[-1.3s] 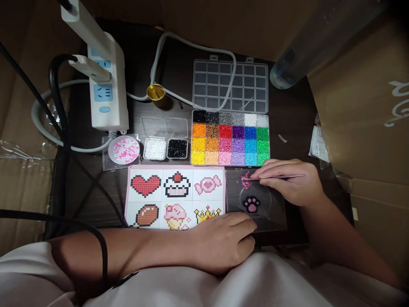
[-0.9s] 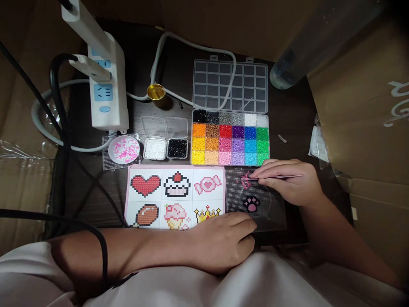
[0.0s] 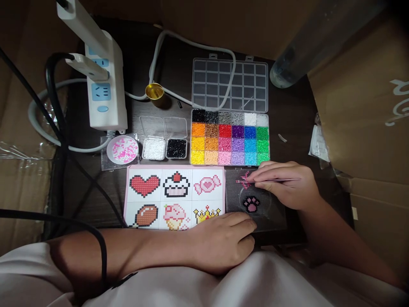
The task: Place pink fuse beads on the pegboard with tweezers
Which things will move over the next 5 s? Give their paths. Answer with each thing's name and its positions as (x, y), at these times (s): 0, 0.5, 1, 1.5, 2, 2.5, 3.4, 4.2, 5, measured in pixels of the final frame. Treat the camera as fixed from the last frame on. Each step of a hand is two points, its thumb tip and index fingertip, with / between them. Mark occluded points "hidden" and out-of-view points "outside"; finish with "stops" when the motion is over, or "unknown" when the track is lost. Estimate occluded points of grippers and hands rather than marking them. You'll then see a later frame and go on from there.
pink tweezers: (272, 180) (272, 180) (279, 176) (301, 175) (273, 195) (269, 197) (265, 201) (263, 202) (278, 200)
right hand: (251, 183)/(250, 188) (249, 183)/(249, 188) (258, 177)/(257, 182) (278, 169)/(276, 173) (256, 184)/(253, 180) (255, 182)/(251, 183) (254, 184)/(249, 189) (250, 186)/(244, 190) (260, 184)/(260, 183)

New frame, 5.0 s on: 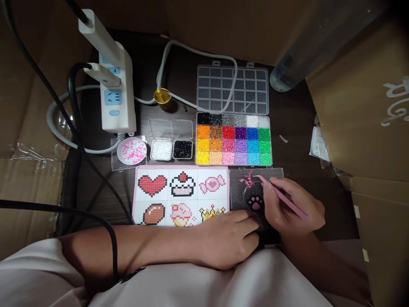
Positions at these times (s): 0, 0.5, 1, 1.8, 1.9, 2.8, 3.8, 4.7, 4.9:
pink tweezers: (282, 197) (295, 185) (282, 183) (279, 184) (279, 184) (277, 184) (278, 185) (280, 186) (274, 189)
right hand: (263, 182)/(263, 181) (277, 173)/(278, 170) (267, 178)/(265, 179) (264, 180)/(261, 183) (262, 181)/(262, 183) (259, 183)/(259, 186) (258, 182)/(257, 186) (261, 182)/(259, 190) (254, 186)/(252, 193)

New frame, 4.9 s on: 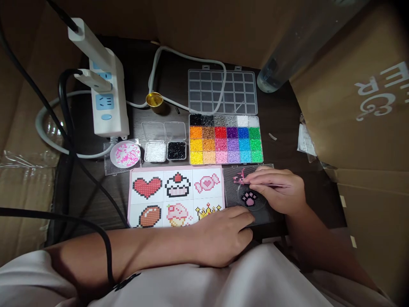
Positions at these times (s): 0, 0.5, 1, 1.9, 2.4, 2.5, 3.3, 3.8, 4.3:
left hand: (247, 241)/(243, 238) (247, 241)/(243, 238) (247, 242)/(242, 239) (247, 241)/(242, 239) (247, 241)/(242, 239) (247, 242)/(242, 239) (246, 242)/(244, 240) (275, 271)/(263, 279) (195, 182)/(200, 158)
right hand: (247, 183)/(246, 189) (248, 181)/(246, 187) (248, 181)/(246, 188) (253, 180)/(251, 184) (252, 181)/(251, 187) (250, 183)/(250, 191) (249, 183)/(248, 189) (249, 181)/(248, 182) (254, 183)/(254, 185)

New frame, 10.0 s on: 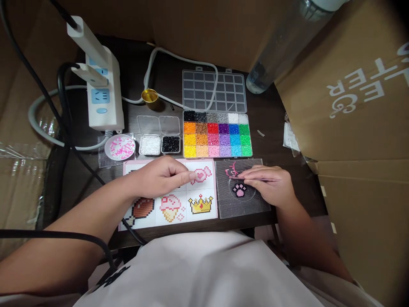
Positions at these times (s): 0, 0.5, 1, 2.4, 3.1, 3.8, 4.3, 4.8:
right hand: (240, 179)/(239, 182) (240, 178)/(239, 182) (240, 177)/(238, 178) (242, 171)/(240, 172) (241, 171)/(240, 173) (237, 173)/(236, 175) stops

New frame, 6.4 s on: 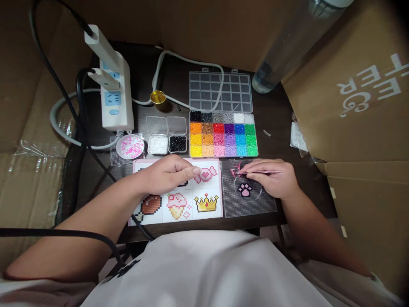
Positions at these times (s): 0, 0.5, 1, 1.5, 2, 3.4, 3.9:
pink tweezers: (258, 172) (259, 172) (278, 169) (271, 171) (268, 173) (262, 174) (262, 174)
right hand: (243, 173)/(241, 174) (244, 172)/(243, 173) (257, 170)/(259, 169) (254, 172)/(253, 172) (253, 172)/(251, 175) (246, 173)/(244, 175) (246, 172)/(244, 174)

